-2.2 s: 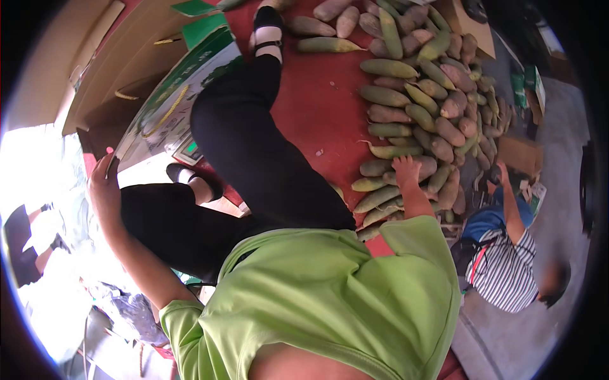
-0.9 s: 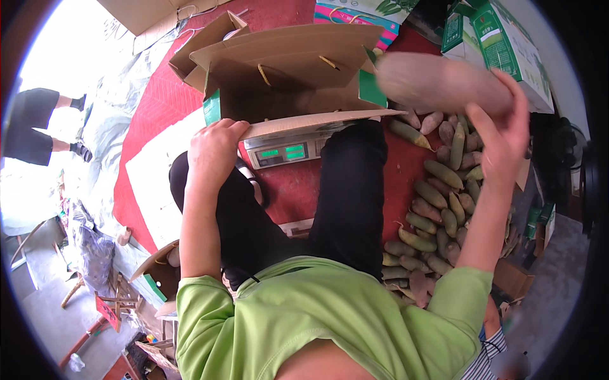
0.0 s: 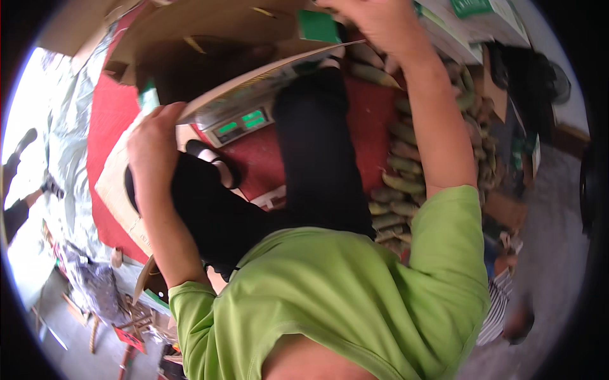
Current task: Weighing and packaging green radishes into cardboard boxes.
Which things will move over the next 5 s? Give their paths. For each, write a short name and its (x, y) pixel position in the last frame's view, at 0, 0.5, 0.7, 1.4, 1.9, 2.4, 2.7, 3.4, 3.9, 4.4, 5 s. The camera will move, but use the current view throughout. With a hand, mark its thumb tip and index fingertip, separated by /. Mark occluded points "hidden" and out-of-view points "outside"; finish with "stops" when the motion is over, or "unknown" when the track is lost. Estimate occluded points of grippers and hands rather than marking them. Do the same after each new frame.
dull green radish: (385, 195) (385, 195) (385, 195) (388, 185) (440, 99) (253, 21) hidden hidden hidden hidden hidden
green radish with long root: (403, 184) (403, 184) (403, 184) (403, 184) (403, 184) (403, 184) (403, 184) (407, 183) (406, 184) (400, 167) (427, 102)
right hand: outside (390, 185)/(391, 175) (377, 205)/(373, 186) (383, 187)/(383, 178) (457, 115)/(475, 95) (265, 15)/outside outside (383, 171)/(386, 168) (374, 178)/(377, 167) (400, 162)/(401, 157) (459, 113)/(460, 109)

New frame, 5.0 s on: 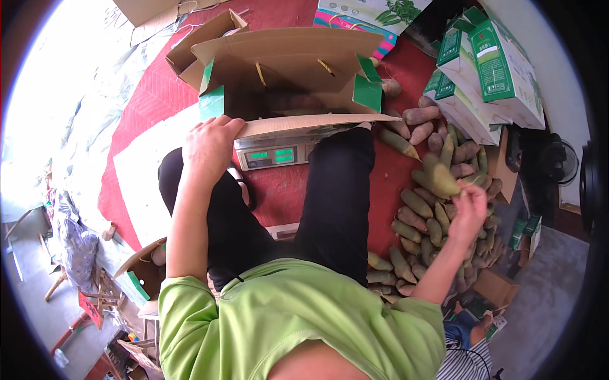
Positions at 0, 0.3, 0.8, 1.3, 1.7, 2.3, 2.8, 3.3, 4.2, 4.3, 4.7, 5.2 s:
green radish with long root: (441, 177) (423, 92) (301, 106) stops
thick green radish: (416, 203) (416, 203) (416, 203) (416, 203) (416, 203) (417, 208) (422, 199) (450, 165) (347, 98) (332, 91) stops
left hand: (231, 132)/(239, 124) (231, 133)/(240, 124) (223, 130)/(236, 120) (214, 129)/(225, 117) (207, 129)/(219, 117) (207, 138)/(229, 120) (218, 142)/(236, 122) (224, 141)/(236, 126) (227, 134)/(238, 122) (224, 131)/(235, 120) (219, 129)/(231, 117) (212, 133)/(228, 118)
right hand: (466, 190)/(467, 187) (493, 118)/(493, 108) (396, 84)/(390, 77) (399, 209)/(398, 205) (417, 218)/(421, 212) (404, 199)/(405, 190) (409, 210)/(414, 195) (455, 171)/(474, 163) (376, 70)/(380, 57) (411, 92)/(413, 80) (414, 208)/(417, 204) (411, 227)/(417, 213)

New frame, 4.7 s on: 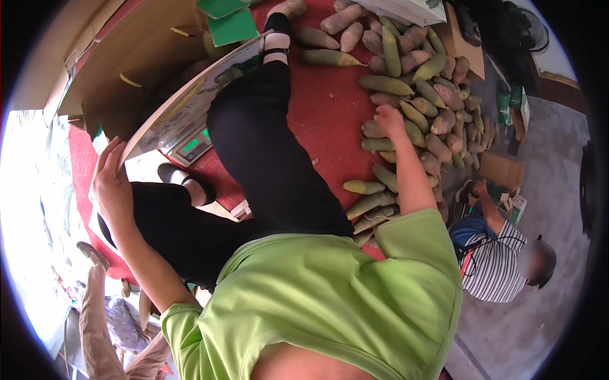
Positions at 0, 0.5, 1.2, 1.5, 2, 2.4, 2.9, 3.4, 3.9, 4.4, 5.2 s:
green and white cardboard box with yellow handles: (162, 81) (162, 79) (161, 77) (158, 78) (151, 82) (147, 88) (159, 82) (151, 88) (160, 86) (156, 78) (143, 87)
pinkish brown radish: (376, 129) (374, 129) (377, 128) (371, 130) (354, 49) (202, 38) (170, 78) stops
yellowish green radish: (364, 187) (364, 187) (364, 187) (364, 187) (364, 187) (364, 187) (364, 187) (364, 187) (367, 189) (370, 184) (351, 4)
left hand: (119, 162)/(121, 144) (115, 170)/(118, 148) (121, 168)/(123, 148) (123, 174)/(125, 150) (128, 164)/(126, 147) (125, 159)/(127, 148) (119, 161)/(123, 145) (114, 155)/(115, 143) (121, 162)/(122, 149) (123, 161)/(124, 146) (129, 163)/(126, 149)
right hand: (375, 116)/(378, 110) (384, 135)/(383, 119) (382, 141)/(390, 133) (370, 138)/(374, 138) (375, 74)/(373, 56) (211, 24)/(205, 21) (263, 19)/(256, 7) (377, 156)/(378, 153) (346, 191)/(342, 184) (354, 184)/(354, 178) (417, 19)/outside

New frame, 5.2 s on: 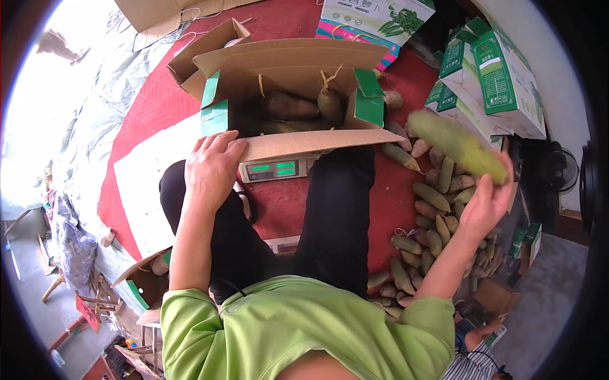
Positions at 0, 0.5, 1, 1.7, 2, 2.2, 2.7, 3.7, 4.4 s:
green and white cardboard box with yellow handles: (290, 104) (286, 104) (298, 112) (294, 115) (293, 111) (296, 110) (301, 115) (292, 119) (292, 109)
yellowish green radish: (457, 144) (327, 109) (307, 120) (307, 120) (307, 120) (307, 120) hidden hidden hidden
long dull green radish: (378, 279) (378, 279) (378, 279) (378, 279) (383, 277) (384, 273) (381, 263) (445, 144) (438, 150)
left hand: (236, 152)/(242, 140) (235, 150)/(242, 137) (226, 148)/(238, 135) (227, 143)/(236, 133) (233, 146)/(240, 135) (233, 147)/(239, 135) (228, 138)/(229, 123) (235, 136)/(239, 118) (246, 132)/(246, 111)
right hand: (489, 173)/(503, 153) (328, 107)/(323, 83) (423, 168)/(424, 157) (367, 275)/(368, 275) (361, 280)/(363, 282) (357, 273)/(359, 276) (361, 265)/(368, 265) (435, 171)/(455, 150) (433, 174)/(452, 154)

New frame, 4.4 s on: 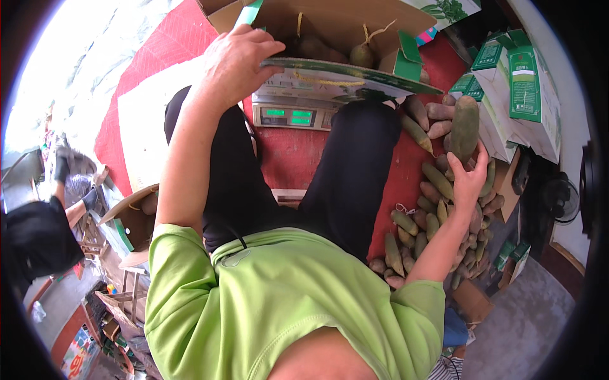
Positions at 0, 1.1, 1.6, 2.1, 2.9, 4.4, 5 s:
green and white cardboard box with yellow handles: (133, 223) (133, 223) (133, 223) (133, 223) (153, 220) (162, 251) (167, 243)
left hand: (277, 63)/(281, 42) (258, 67)/(260, 47) (280, 64)/(279, 41) (184, 143)/(174, 129) (201, 199)/(198, 188) (219, 290)/(219, 288) (127, 250)/(127, 255)
right hand: (454, 152)/(475, 138) (347, 10)/outside (399, 31)/(399, 21) (418, 29)/(416, 21) (399, 27)/(398, 18) (399, 20)/(398, 12) (397, 22)/(395, 15)

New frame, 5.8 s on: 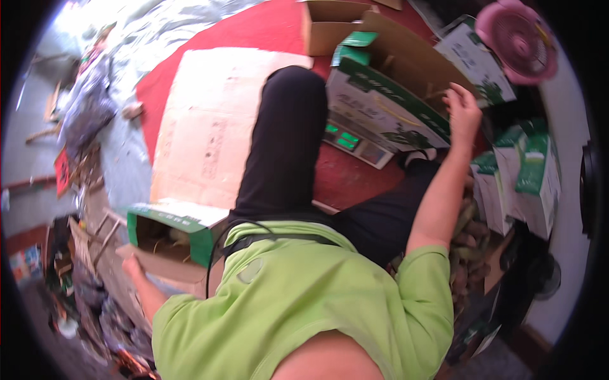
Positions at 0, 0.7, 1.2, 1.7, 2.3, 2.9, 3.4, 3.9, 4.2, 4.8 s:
green and white cardboard box with yellow handles: (395, 90) (395, 90) (396, 91) (394, 91) (386, 77) (228, 71) (171, 187) (172, 196) (172, 196) hidden
green and white cardboard box with yellow handles: (176, 237) (198, 225) (198, 225) (198, 225) (198, 225) (198, 225) (198, 225) hidden hidden hidden
left hand: (134, 252)/(133, 259) (217, 57)/(215, 48) (347, 38)/(337, 50) (341, 38)/(330, 53) (311, 26)/(315, 45) (147, 66)/(165, 78) (119, 170)/(133, 178) (103, 174)/(108, 176) (112, 105)/(117, 102) (364, 72)/(366, 84)
right hand: (451, 90)/(451, 85) (471, 125)/(469, 122) (453, 119)/(444, 123) (454, 117)/(443, 121) (465, 103)/(451, 106) (322, 34)/(318, 41) (205, 190)/(221, 179) (205, 171)/(210, 165) (215, 116)/(214, 108) (473, 141)/(470, 135)

